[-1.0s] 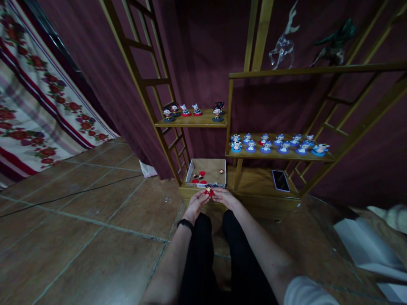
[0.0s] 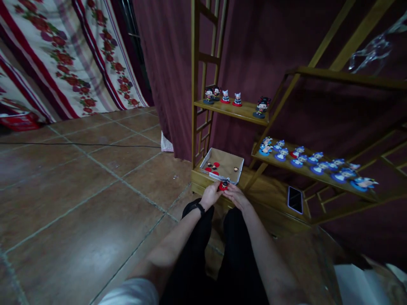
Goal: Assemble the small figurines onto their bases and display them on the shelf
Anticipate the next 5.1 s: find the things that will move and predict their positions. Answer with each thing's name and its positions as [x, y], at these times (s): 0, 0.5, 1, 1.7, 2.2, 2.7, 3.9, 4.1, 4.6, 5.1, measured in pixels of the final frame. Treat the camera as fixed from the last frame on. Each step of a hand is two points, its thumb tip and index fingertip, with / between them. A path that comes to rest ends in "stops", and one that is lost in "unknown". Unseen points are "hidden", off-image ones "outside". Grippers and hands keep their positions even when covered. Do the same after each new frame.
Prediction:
small black-haired figurine with hair buns: [225, 184] [227, 188] [228, 189] [228, 190] [228, 190] [223, 185] [222, 184] [218, 180] [225, 105] [246, 100]
round red base: [223, 188] [226, 192] [226, 193] hidden hidden [221, 189] [221, 187] [218, 184] [226, 111] [247, 106]
left hand: [223, 192]/[224, 183] [223, 193]/[224, 184] [221, 193]/[224, 185] [221, 194]/[225, 185] [221, 194]/[225, 185] [223, 193]/[224, 186] [227, 192]/[225, 188] [223, 187]/[221, 185] [234, 114]/[228, 111] [251, 107]/[247, 103]
right hand: [225, 192]/[225, 183] [226, 195]/[226, 185] [226, 195]/[226, 184] [227, 197]/[226, 185] [227, 196]/[226, 185] [226, 192]/[224, 185] [226, 191]/[226, 186] [228, 188]/[225, 186] [233, 186]/[229, 184] [236, 184]/[232, 183]

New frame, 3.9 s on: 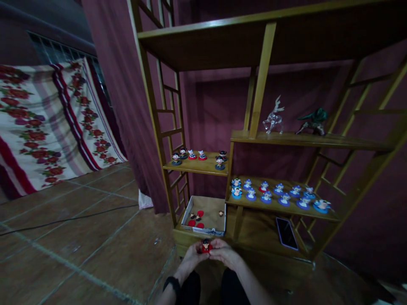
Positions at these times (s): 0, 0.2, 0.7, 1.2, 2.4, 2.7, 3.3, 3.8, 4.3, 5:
small black-haired figurine with hair buns: [206, 245] [200, 242] [189, 170] [209, 157] [213, 156] stops
round red base: [205, 250] [201, 247] [190, 175] [211, 162] [214, 161] [215, 161] hidden hidden [212, 160] [212, 160]
left hand: [211, 256]/[210, 249] [205, 251]/[204, 247] [196, 179]/[192, 174] [214, 163]/[210, 159] [213, 161]/[210, 153] [213, 161]/[212, 154] [213, 161]/[211, 155] [213, 160]/[211, 153] [201, 159]/[198, 155] [204, 159]/[199, 153]
right hand: [211, 254]/[211, 246] [212, 249]/[210, 246] [217, 245]/[214, 241] [220, 240]/[217, 238] [221, 242]/[218, 239] [220, 242]/[218, 239] [219, 242]/[217, 240] [216, 242]/[214, 240] [217, 241]/[215, 240] [219, 240]/[217, 238]

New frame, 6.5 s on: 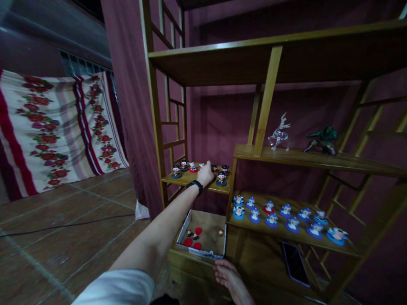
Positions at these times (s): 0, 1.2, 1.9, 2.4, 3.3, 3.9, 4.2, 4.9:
round red base: [197, 246] [197, 246] [197, 246] [195, 239] [192, 226] [189, 223] [189, 223] [196, 223]
small black-haired figurine with hair buns: [195, 237] [195, 237] [195, 237] [195, 237] [196, 236] [196, 235] [196, 236] [203, 221]
left hand: [216, 175]/[211, 165] [192, 229]/[192, 229] [184, 219]/[184, 217] [185, 220]/[186, 217] [191, 228]/[191, 223] [187, 224]/[186, 222] [187, 224]/[187, 222] [194, 224]/[195, 222]
right hand: [221, 268]/[218, 265] [210, 262]/[210, 263] [212, 229]/[209, 229] unknown

